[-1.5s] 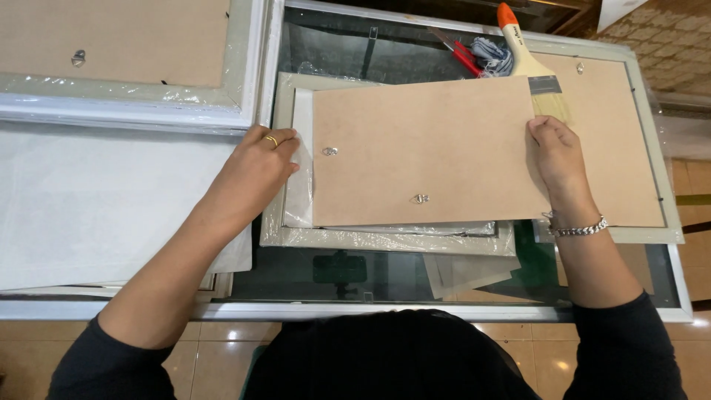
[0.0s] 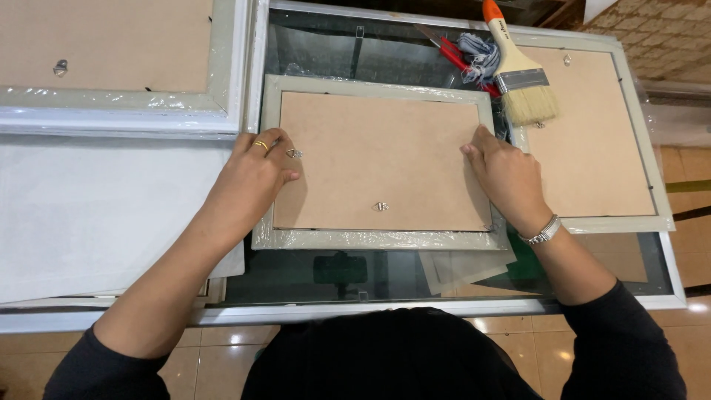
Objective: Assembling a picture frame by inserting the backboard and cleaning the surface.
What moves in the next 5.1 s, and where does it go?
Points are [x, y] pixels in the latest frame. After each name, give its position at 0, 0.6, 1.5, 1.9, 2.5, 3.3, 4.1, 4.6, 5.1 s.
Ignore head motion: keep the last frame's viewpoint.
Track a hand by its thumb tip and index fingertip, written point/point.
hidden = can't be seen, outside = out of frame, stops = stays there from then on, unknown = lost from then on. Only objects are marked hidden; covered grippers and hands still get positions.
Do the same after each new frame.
left hand: [298, 175]/[289, 145] [314, 251]/[301, 149] [297, 185]/[289, 148] [294, 187]/[289, 149] [315, 239]/[328, 184] [312, 227]/[333, 183] [262, 165]/[271, 134] [267, 164]/[269, 142] [287, 166]/[270, 139]
right hand: [469, 147]/[481, 130] [477, 236]/[462, 161] [450, 185]/[453, 147] [448, 183]/[449, 147] [453, 235]/[454, 221] [452, 234]/[457, 218] [281, 165]/[283, 158] [285, 158]/[282, 156] [327, 99]/[327, 94]

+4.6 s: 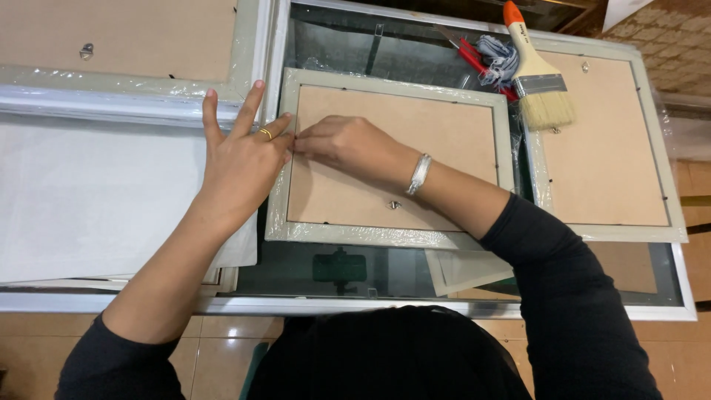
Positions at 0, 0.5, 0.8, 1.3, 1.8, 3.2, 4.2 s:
tan backboard with metal hangers: [396, 159] [396, 159] [396, 159] [396, 159] [396, 159] [396, 161] [430, 131]
white ornate picture frame: [394, 161] [394, 161] [394, 161] [394, 161] [394, 161] [396, 163] [430, 128]
left hand: [284, 157]/[287, 135] [304, 160]/[289, 132] [303, 160]/[288, 138] [328, 171]/[318, 133] [328, 171]/[320, 134] [292, 157]/[274, 136] [309, 118]/[278, 77]
right hand: [305, 152]/[301, 150] [348, 95]/[348, 90] [351, 98]/[348, 88] [455, 109]/[454, 99] [487, 110]/[480, 98] [503, 166]/[517, 139] [548, 137]/[576, 99]

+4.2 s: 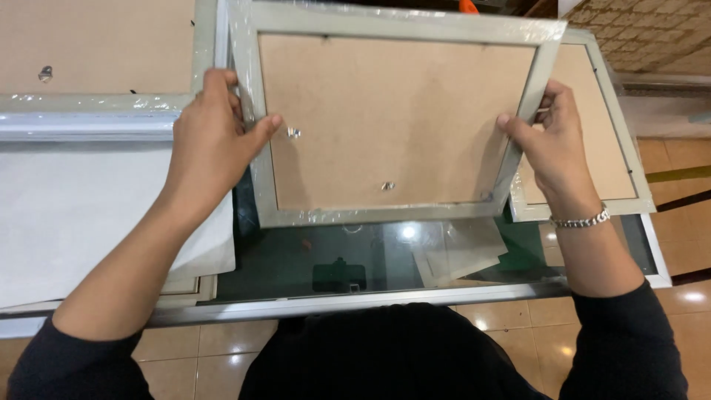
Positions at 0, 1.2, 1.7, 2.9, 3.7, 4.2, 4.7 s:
white ornate picture frame: [391, 122] [363, 165] [370, 164] [368, 159] [361, 158] stops
wide paintbrush with orange-tipped handle: [469, 7] [469, 7] [469, 7] [469, 7] [484, 52] [477, 35] [555, 140]
left hand: [271, 122]/[236, 84] [213, 167]/[229, 153] [244, 170]/[253, 169] [266, 202]/[242, 162] [310, 168]/[311, 139] [314, 171]/[315, 147] [319, 173]/[321, 153]
right hand: [507, 122]/[529, 83] [504, 177]/[495, 183] [496, 185]/[480, 176] [481, 181]/[474, 160] [483, 47]/[500, 35] [534, 6]/[516, 9] [598, 136]/[570, 128]

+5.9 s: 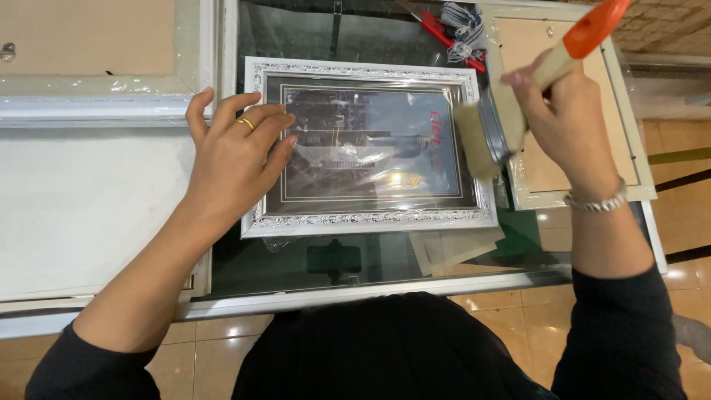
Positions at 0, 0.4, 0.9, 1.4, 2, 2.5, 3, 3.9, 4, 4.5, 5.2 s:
wide paintbrush with orange-tipped handle: [523, 91] [533, 51] [552, 133] [424, 134] [375, 139] [315, 136] [311, 136] [282, 29] [298, 34] [350, 23] [472, 36]
left hand: [292, 138]/[290, 122] [289, 135]/[287, 121] [282, 131]/[280, 114] [256, 110]/[260, 109] [235, 92]/[239, 94] [212, 87]/[216, 79] [193, 82]/[195, 73] [259, 143]/[250, 115] stops
right hand: [519, 78]/[526, 83] [532, 26]/[548, 32] [552, 134]/[549, 139] [422, 153]/[417, 141] [366, 155]/[367, 141] [298, 145]/[300, 133] [297, 114]/[299, 107] [274, 32]/[276, 8] [294, 41]/[291, 21] [352, 31]/[352, 6] [475, 44]/[476, 21]

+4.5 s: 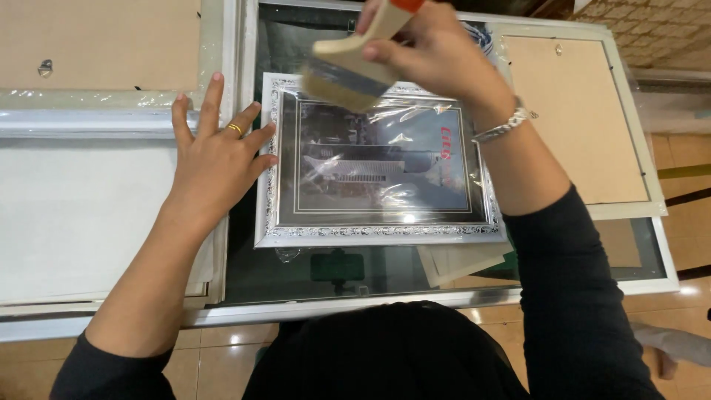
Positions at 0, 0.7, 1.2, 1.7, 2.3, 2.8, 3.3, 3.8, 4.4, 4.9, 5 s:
wide paintbrush with orange-tipped handle: [367, 47] [482, 59] [523, 54] [486, 85] [452, 57] [387, 84] [349, 105] [324, 122] [379, 64] [496, 70] [402, 87]
right hand: [368, 54]/[369, 31] [485, 66]/[486, 44] [520, 58]/[522, 36] [501, 73]/[498, 66] [460, 46]/[460, 41] [392, 70]/[390, 64] [350, 87]/[348, 79] [320, 106]/[319, 102] [380, 55]/[387, 46] [494, 60]/[508, 57] [407, 79]/[416, 69]

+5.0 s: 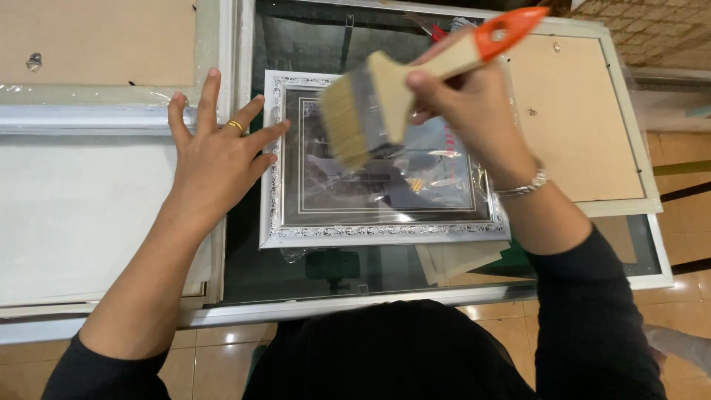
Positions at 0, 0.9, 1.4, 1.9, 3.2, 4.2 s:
wide paintbrush with orange-tipped handle: [409, 84] [380, 143] [564, 149] [395, 165] [501, 67] [370, 132]
right hand: [415, 77]/[424, 67] [388, 144]/[392, 124] [551, 134]/[559, 131] [394, 165]/[398, 150] [511, 54]/[519, 40] [370, 104]/[368, 98]

